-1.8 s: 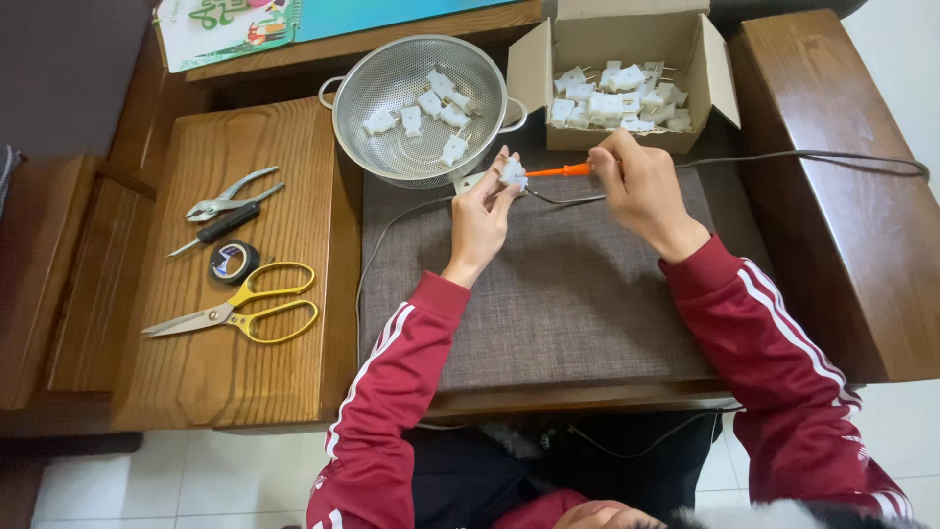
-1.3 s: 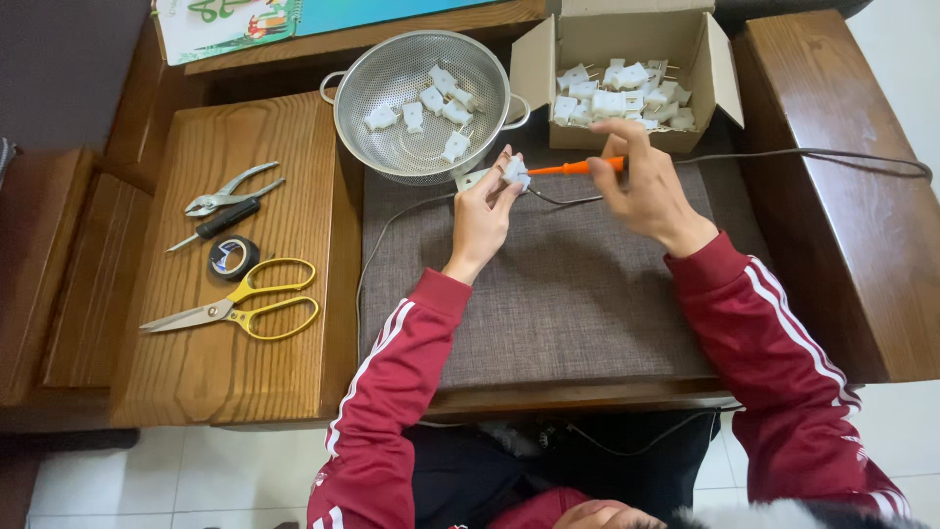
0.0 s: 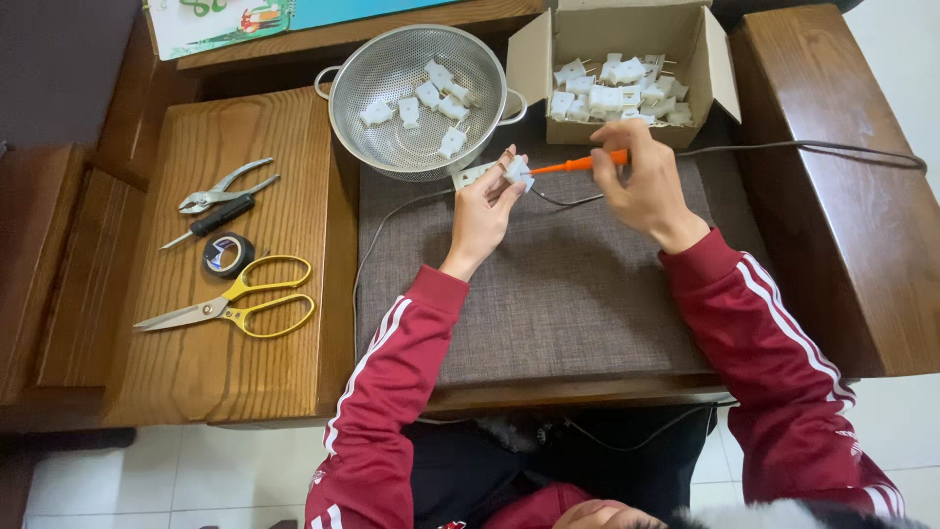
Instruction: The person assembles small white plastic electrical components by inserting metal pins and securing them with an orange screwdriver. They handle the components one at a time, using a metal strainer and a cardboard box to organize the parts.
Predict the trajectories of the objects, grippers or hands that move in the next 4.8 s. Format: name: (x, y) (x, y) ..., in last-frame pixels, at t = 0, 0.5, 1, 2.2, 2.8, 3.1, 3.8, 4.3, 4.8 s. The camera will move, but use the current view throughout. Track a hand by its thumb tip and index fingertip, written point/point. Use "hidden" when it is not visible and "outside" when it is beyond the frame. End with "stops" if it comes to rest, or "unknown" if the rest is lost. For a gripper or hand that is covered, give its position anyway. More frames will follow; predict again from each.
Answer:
orange screwdriver: (579, 163) (582, 170) (578, 174) (568, 204) stops
white plug shell half: (520, 172) (521, 231) (530, 220) (552, 197) (593, 177) stops
white plug shell half: (514, 175) (517, 235) (526, 220) (510, 224) (510, 224) (496, 220) (486, 201) (478, 194) (477, 188)
brass plug pin: hidden hidden hidden hidden hidden (537, 174) (549, 156) (538, 189) (528, 219)
brass plug pin: hidden hidden hidden hidden hidden (538, 168) (555, 151) (542, 183) (530, 213)
left hand: (523, 182)/(514, 143) (534, 237)/(525, 213) (539, 196)/(531, 202) (503, 222)/(528, 189) (523, 212)/(524, 175) (499, 240)/(506, 210) (479, 199)/(490, 180) (475, 198)/(484, 175) (470, 193)/(480, 170)
right hand: (596, 154)/(600, 136) (601, 150)/(592, 143) (588, 159)/(589, 158) (560, 191)/(551, 180) (540, 224)/(541, 208) (560, 186)/(557, 183) (568, 178)/(557, 169) (589, 159)/(583, 148) (579, 190)/(576, 159)

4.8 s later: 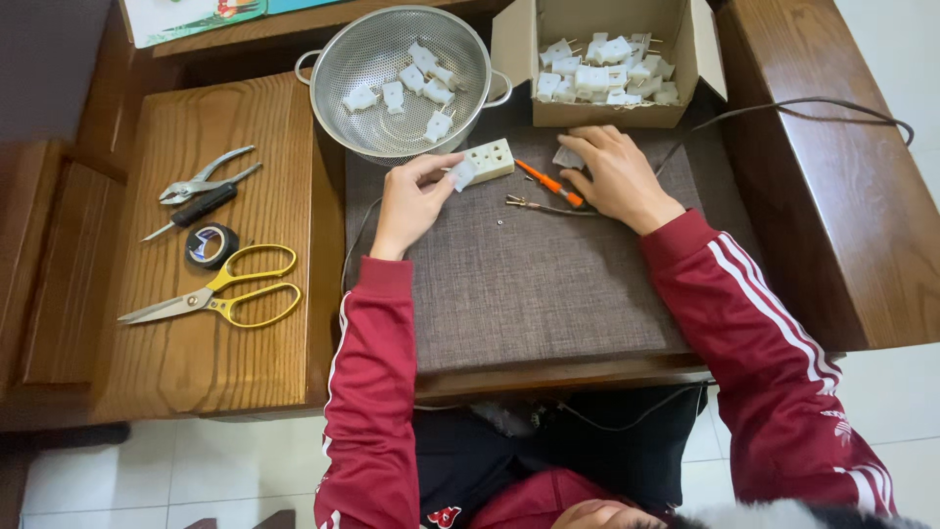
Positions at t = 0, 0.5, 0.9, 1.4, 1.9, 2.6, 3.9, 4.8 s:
orange screwdriver: (549, 182) (549, 182) (541, 178) (553, 148) (544, 158) (655, 117) (595, 150) (598, 152)
white plug shell half: (461, 173) (467, 212) (474, 214) (474, 214) (474, 214) (474, 214) hidden hidden
brass plug pin: (514, 204) (514, 204) (514, 204) (504, 182) (493, 158) (490, 159) (499, 166) (497, 163)
left hand: (454, 178)/(464, 154) (455, 202)/(473, 199) (474, 190)/(479, 187) (528, 194)/(524, 187) (507, 166)/(497, 151) (495, 158)/(495, 145) (504, 167)/(506, 158) (496, 162)/(498, 154)
right hand: (565, 173)/(562, 141) (582, 144)/(578, 135) (546, 183)/(554, 166) (559, 166)/(565, 153) (537, 172)/(538, 160) (561, 148)/(563, 136) (581, 139)/(576, 136) (572, 158)/(582, 128)

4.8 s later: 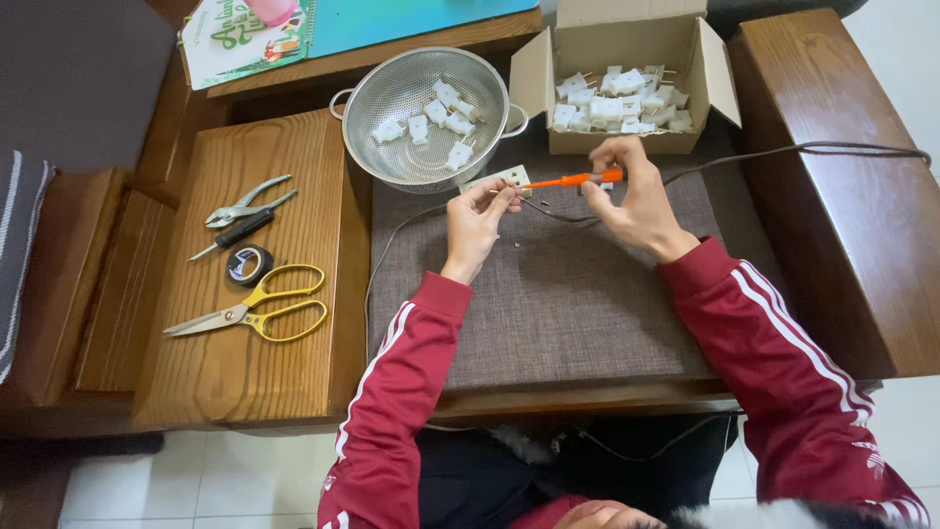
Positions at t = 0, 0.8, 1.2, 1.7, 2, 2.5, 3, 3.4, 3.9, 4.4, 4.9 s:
orange screwdriver: (574, 179) (576, 178) (580, 179) (568, 208) (555, 219) (556, 220) (581, 188) (583, 175) stops
right hand: (585, 183)/(595, 155) (590, 175)/(599, 160) (583, 176)/(601, 165) (568, 183)/(570, 187) (552, 215)/(555, 213) (554, 207)/(559, 207) (590, 165)/(598, 166) (596, 162)/(605, 162) (595, 160)/(603, 161) (593, 173)/(602, 165) (594, 170)/(599, 167)

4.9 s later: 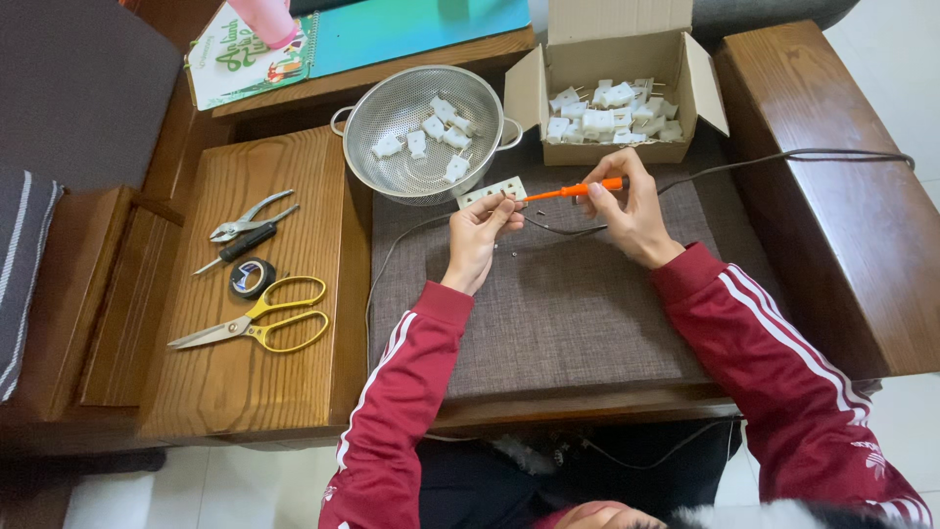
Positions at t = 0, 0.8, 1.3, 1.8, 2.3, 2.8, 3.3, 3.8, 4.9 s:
right hand: (587, 180)/(591, 177) (600, 171)/(589, 182) (581, 180)/(585, 180) (580, 179)/(582, 185) (578, 182)/(580, 197) (576, 186)/(577, 197) (570, 192)/(572, 187) (565, 201)/(565, 185) (571, 193)/(569, 187)

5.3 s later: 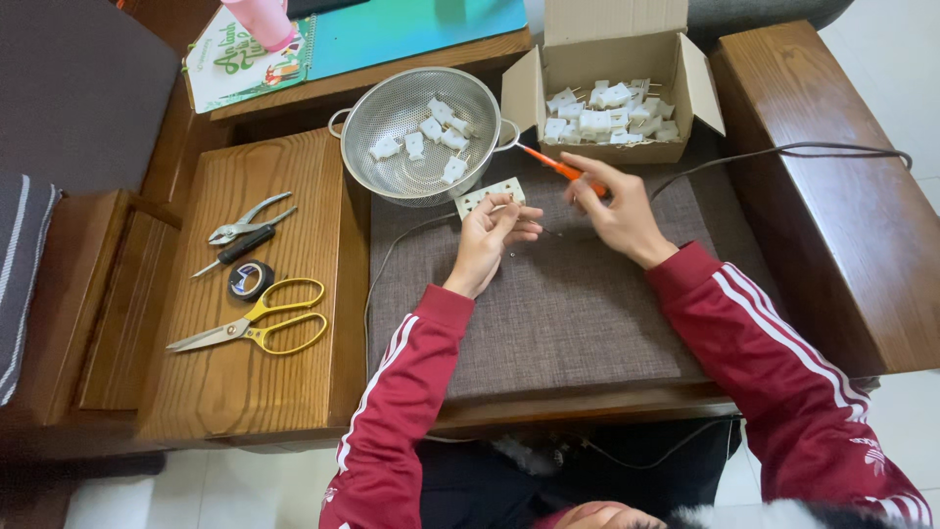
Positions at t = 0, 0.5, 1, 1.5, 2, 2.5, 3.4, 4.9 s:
orange screwdriver: (564, 169) (547, 207) (546, 188) (562, 173) (541, 191) (538, 197) (543, 193) (574, 198)
brass plug pin: (504, 206) (519, 210) (498, 207) (557, 259) stops
brass plug pin: hidden hidden hidden (545, 181) (525, 205) (523, 213) (520, 210) (516, 204)
left hand: (515, 204)/(518, 200) (523, 213)/(529, 213) (510, 202)/(515, 199) (557, 258)/(554, 248) (538, 218)/(532, 205) (538, 218)/(533, 203) (525, 209)/(528, 202) (518, 205)/(515, 197)
right hand: (575, 183)/(559, 155) (546, 219)/(522, 194) (551, 205)/(535, 181) (564, 189)/(551, 160) (551, 205)/(536, 184) (545, 213)/(531, 190) (543, 206)/(532, 181) (574, 189)/(575, 189)

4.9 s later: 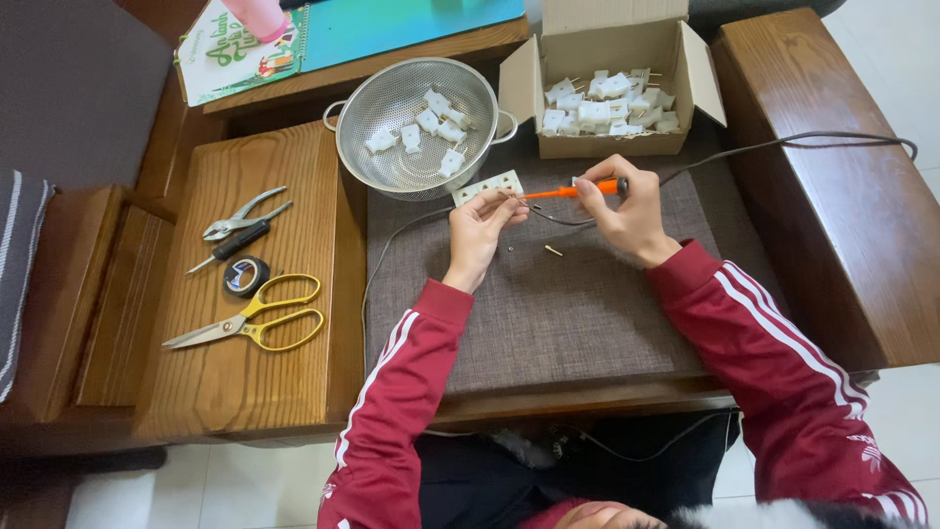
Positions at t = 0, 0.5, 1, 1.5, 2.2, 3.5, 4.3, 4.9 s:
right hand: (573, 181)/(574, 182) (570, 179)/(570, 175) (574, 174)/(577, 166) (593, 164)/(590, 169) (591, 169)/(591, 174) (579, 196)/(575, 186) (576, 191)/(577, 180) (578, 192)/(582, 169)

